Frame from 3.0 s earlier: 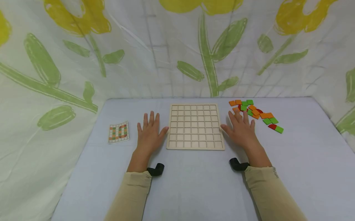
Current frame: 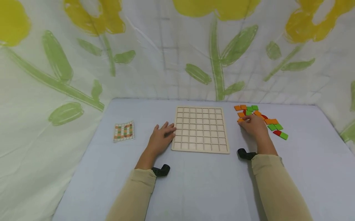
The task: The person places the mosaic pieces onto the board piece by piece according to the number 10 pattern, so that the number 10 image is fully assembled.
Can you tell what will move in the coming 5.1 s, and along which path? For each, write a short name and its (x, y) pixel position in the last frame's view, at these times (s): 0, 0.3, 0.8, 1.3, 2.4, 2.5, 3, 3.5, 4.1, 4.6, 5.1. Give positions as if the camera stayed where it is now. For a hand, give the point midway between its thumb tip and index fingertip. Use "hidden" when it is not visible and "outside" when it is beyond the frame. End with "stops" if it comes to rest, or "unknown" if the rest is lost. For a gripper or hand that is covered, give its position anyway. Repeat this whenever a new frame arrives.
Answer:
orange square tile: (241, 121) (217, 116) (207, 115) stops
red quarter-circle tile: (245, 112) (245, 112) (245, 112) (245, 112) (245, 112) (245, 112) (245, 112) (245, 112) (244, 112) (241, 112) (237, 111)
orange square tile: (241, 115) (241, 115) (241, 115) (241, 115) (241, 115) (241, 115) (241, 115) (241, 115) (241, 115) (237, 115) (233, 115)
right hand: (237, 121) (215, 116) (203, 115) (203, 115) (203, 115) (204, 114) (234, 107) (243, 113) (243, 112) (240, 114) (236, 114)

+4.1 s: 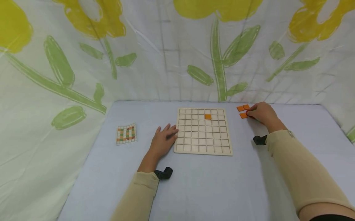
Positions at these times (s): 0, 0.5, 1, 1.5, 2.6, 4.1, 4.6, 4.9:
red quarter-circle tile: (247, 113) (244, 113) (240, 112) (231, 111) (215, 117) stops
orange square tile: (243, 115) (240, 116) (236, 116) stops
right hand: (247, 113) (243, 115) (239, 115) (228, 109) (211, 114) (241, 108) (246, 115) (246, 115)

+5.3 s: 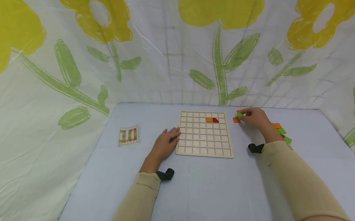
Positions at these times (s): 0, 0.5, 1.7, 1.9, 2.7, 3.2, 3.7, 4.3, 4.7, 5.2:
green square tile: (240, 115) (217, 124) stops
orange square tile: (236, 120) (236, 120) (236, 120) (236, 120) (236, 120) (236, 121) (232, 121) (218, 130) stops
right hand: (237, 116) (215, 125) (215, 126) (215, 126) (236, 117) (234, 121) (231, 121) (218, 130) stops

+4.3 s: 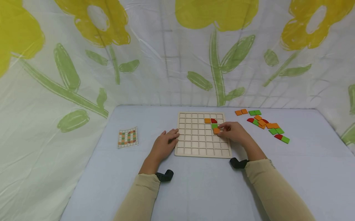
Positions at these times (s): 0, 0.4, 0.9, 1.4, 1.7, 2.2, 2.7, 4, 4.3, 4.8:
right hand: (216, 131) (215, 132) (215, 132) (215, 132) (221, 129) (246, 120) (249, 122) (254, 125) (255, 125) (250, 123)

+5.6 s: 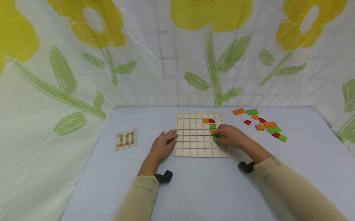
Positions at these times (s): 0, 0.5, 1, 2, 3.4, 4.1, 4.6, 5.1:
red quarter-circle tile: (247, 122) (247, 122) (247, 122) (247, 129) (230, 137) (215, 143) stops
right hand: (212, 139) (212, 139) (217, 134) (242, 131) (228, 140) (214, 146) (215, 144) (252, 128)

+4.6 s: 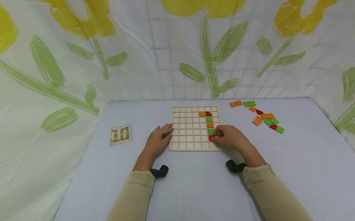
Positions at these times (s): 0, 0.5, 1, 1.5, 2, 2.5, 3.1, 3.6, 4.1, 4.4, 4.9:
orange square tile: (257, 122) (257, 121) (251, 123) (244, 125) (231, 123) (205, 139) stops
green square tile: (268, 122) (268, 122) (268, 122) (268, 122) (268, 122) (268, 122) (268, 122) (268, 122) (267, 121) (263, 122) (260, 122)
right hand: (212, 139) (249, 121) (250, 124) (242, 126) (229, 126) (203, 140) (202, 138) (213, 130) (264, 123) (260, 124) (257, 121)

